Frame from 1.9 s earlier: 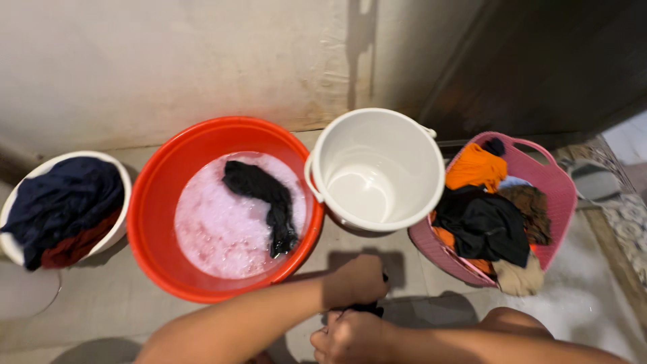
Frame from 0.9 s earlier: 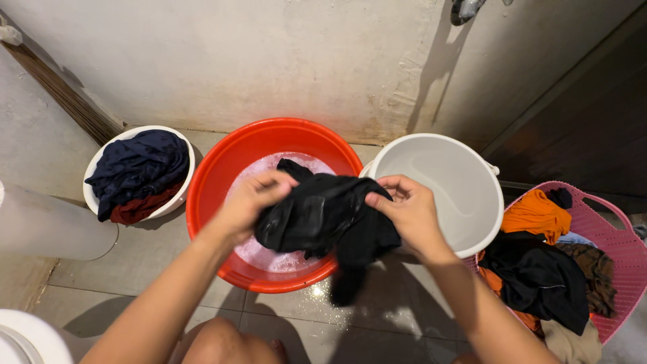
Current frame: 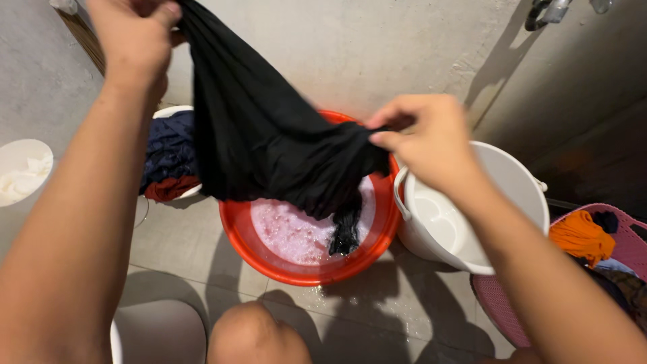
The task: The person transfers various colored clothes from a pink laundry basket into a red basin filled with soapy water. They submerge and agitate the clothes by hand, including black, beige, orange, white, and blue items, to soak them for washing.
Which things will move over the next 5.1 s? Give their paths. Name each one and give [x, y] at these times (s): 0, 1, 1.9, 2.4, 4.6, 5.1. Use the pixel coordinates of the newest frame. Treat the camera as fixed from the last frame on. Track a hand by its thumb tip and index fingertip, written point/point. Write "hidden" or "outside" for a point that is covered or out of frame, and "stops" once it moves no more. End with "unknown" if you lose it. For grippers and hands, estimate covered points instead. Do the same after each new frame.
black garment: [273, 142] [284, 201] [275, 199] [282, 195] stops
large black garment: [612, 288] [612, 288] [566, 294] outside hidden hidden
left hand: [174, 8]/outside [302, 243]/[305, 233] [316, 207]/[309, 202] [500, 257]/[497, 240] outside outside
right hand: [376, 137]/[373, 124] [556, 303]/[556, 290] [559, 339]/[594, 310] outside unknown

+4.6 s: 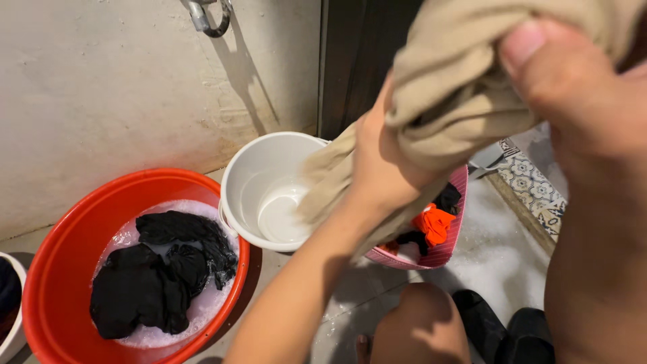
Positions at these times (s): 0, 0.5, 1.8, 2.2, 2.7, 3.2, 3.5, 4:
beige garment: [445, 101] [373, 208] [135, 293] [184, 308] [165, 314] stops
rust orange garment: [374, 233] [374, 233] [374, 233] [374, 233] [372, 218] [423, 157] [350, 207] [302, 231]
left hand: [479, 144]/[419, 76] [390, 232]/[391, 191] [159, 281]/[157, 276] [194, 317]/[186, 295] [251, 300]/[245, 288] [381, 197]/[366, 155] [369, 235]/[385, 195] [249, 223]/[271, 189]
right hand: [548, 27]/outside [382, 159]/[394, 155] [214, 256]/[214, 246] [421, 203]/[419, 199] [377, 216]/[379, 199] [458, 161]/[478, 134] [398, 195]/[378, 191] [337, 205]/[311, 199]

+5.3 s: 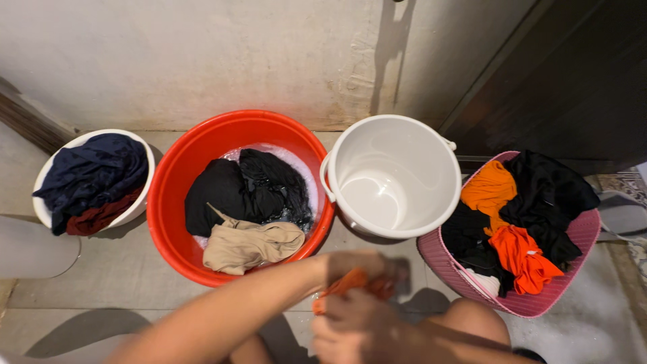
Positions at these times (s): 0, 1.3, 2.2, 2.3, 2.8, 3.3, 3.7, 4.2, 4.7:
rust orange garment: [352, 286] [289, 154] stops
small black garment: [471, 239] [471, 239] [597, 145] [595, 165] [499, 193] [486, 223] stops
white garment: [485, 283] [485, 283] [485, 283] [485, 283] [468, 270] [642, 264] [453, 212] [377, 258] [338, 300]
left hand: [398, 278]/[394, 290] [289, 184]/[288, 186] [516, 192]/[514, 124] [508, 172]/[511, 136] [494, 209]/[481, 171] [486, 235]/[490, 251] [392, 160]/[425, 165] [348, 193]/[371, 210] [382, 299]/[364, 290]
right hand: [334, 352]/[332, 337] [480, 280]/[471, 245] outside outside [479, 291]/[486, 282] outside [507, 269]/[510, 203] [389, 274]/[404, 264] [320, 335]/[317, 323]

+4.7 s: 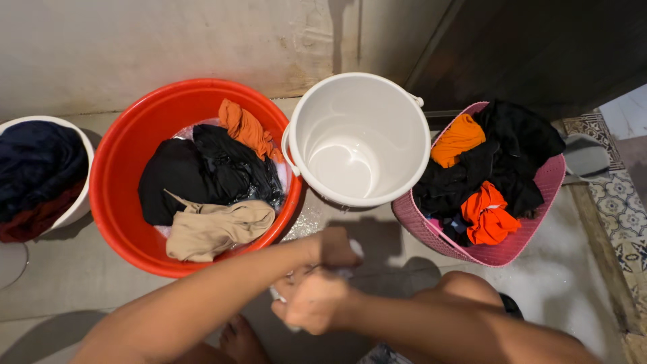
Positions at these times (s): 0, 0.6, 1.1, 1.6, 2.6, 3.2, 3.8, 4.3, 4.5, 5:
white garment: [313, 278] [247, 254] [163, 128] [224, 263] [227, 263] [244, 232] [225, 236] stops
bright red-orange garment: [489, 214] [489, 214] [489, 214] [489, 214] [531, 156] [524, 180] stops
light blue garment: hidden hidden hidden hidden [483, 219] [492, 233] [577, 172] outside [569, 144] [485, 168]
left hand: [358, 269]/[341, 262] [264, 211]/[272, 223] [118, 137]/[150, 127] [240, 221]/[239, 232] [220, 263]/[222, 250] [229, 222]/[231, 218] [347, 203]/[355, 178] [558, 147]/[550, 101] [541, 82]/[543, 56] [416, 120]/[421, 96]
right hand: [298, 316]/[295, 305] [259, 278]/[246, 261] [360, 177]/[351, 169] [546, 254]/[532, 240] [524, 181]/[533, 151] [475, 228]/[485, 225] [610, 190]/[618, 188] unknown

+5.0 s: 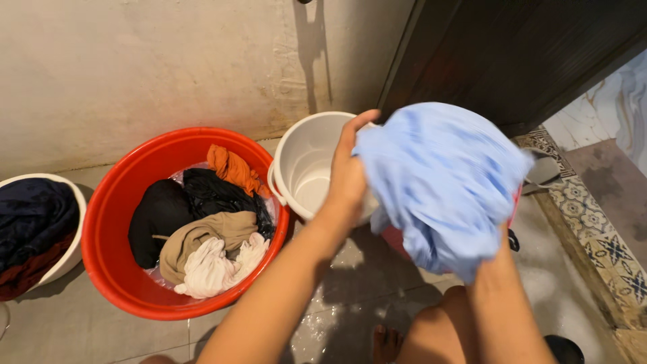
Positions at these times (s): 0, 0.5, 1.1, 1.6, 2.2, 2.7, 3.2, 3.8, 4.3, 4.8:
white garment: [218, 267] [218, 267] [218, 267] [218, 267] [218, 267] [218, 267] [218, 267] [221, 266] [192, 219] [204, 227]
light blue garment: [443, 184] [402, 193] [414, 215] [418, 220] [376, 233] [350, 255] [291, 228] [205, 182] [172, 213] [228, 252]
left hand: [382, 147]/[385, 126] [350, 163]/[353, 151] [405, 214]/[415, 183] [405, 317]/[430, 230] [358, 202]/[369, 208] [345, 226]/[366, 233] [288, 195]/[307, 199] [224, 273]/[233, 257] [177, 191]/[165, 183] [184, 193]/[179, 193]
right hand: [486, 151]/[440, 141] [463, 184]/[406, 166] [459, 176]/[412, 166] [422, 183]/[415, 169] [394, 226]/[401, 231] [355, 244]/[365, 248] [297, 213]/[307, 214] [221, 145]/[234, 151] [181, 179]/[196, 176] [223, 252]/[215, 216]

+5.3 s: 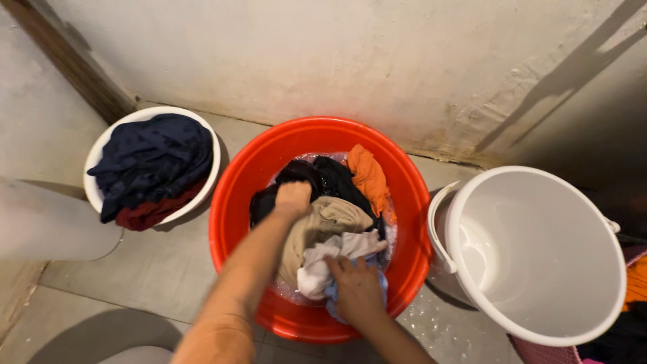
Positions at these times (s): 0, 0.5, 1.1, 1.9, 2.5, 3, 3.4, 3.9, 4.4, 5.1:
black garment: [288, 184] [294, 135] [292, 159] stops
white garment: [334, 258] [296, 263] [300, 257] [315, 254] [352, 259] [309, 278] [309, 270] [296, 209] [290, 204] [292, 216]
light blue garment: [356, 288] [336, 271] [354, 265] [363, 232] [372, 216] [364, 246] [363, 243] [353, 265] [293, 267] [301, 269]
left hand: [309, 198]/[302, 184] [307, 157]/[304, 132] [296, 306]/[294, 270] [312, 286]/[339, 266] [324, 255]/[350, 235] [311, 293]/[319, 267] [305, 280]/[315, 253] [288, 206]/[288, 194] [272, 213]/[269, 193] [278, 221]/[268, 201]
right hand: [338, 303]/[329, 259] [323, 308]/[310, 291] [367, 266]/[365, 241] [360, 252]/[355, 228] [363, 261]/[359, 231] [365, 270]/[369, 236] [368, 269]/[364, 243] [376, 273]/[377, 254] [316, 294]/[296, 275] [325, 290]/[304, 278]

